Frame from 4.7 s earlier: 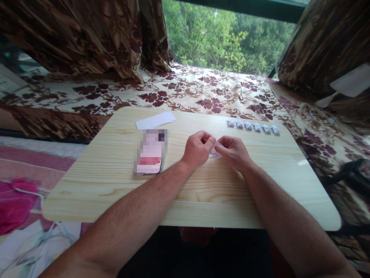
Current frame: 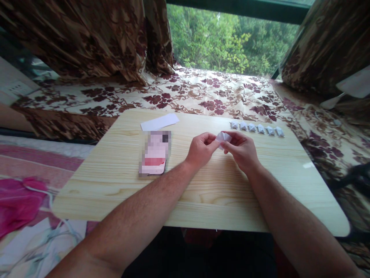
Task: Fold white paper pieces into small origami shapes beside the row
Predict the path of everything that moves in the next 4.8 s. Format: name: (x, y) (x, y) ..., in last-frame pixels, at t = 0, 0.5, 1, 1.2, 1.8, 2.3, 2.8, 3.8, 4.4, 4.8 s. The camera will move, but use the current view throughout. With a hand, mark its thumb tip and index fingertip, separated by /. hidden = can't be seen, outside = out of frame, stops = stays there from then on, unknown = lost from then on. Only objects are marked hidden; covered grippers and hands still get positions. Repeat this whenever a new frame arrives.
folded white origami paper: (223, 139) (216, 132) (217, 133) (219, 134) (216, 138) (215, 137) (214, 138) (216, 136) stops
left hand: (221, 142)/(219, 144) (215, 136)/(211, 136) (219, 137)/(213, 140) (219, 138)/(214, 142) (218, 144)/(218, 146) (217, 143)/(218, 144) (217, 143)/(218, 144) (220, 140)/(218, 146) (222, 140)/(219, 145) (223, 142)/(219, 146)
right hand: (221, 142)/(222, 134) (223, 140)/(227, 140) (221, 142)/(224, 141) (221, 142)/(224, 141) (222, 144)/(222, 142) (223, 145)/(222, 144) (223, 146)/(219, 147) (223, 142)/(224, 147) stops

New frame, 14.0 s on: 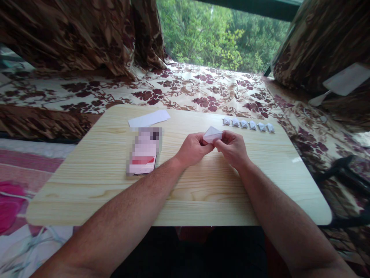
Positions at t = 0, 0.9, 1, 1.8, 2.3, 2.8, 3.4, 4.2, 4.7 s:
left hand: (217, 145)/(213, 148) (215, 145)/(212, 149) (213, 144)/(209, 147) (210, 142)/(209, 146) (211, 141)/(208, 146) (211, 140)/(208, 144) (212, 140)/(208, 143) (212, 144)/(208, 148) (212, 145)/(209, 148)

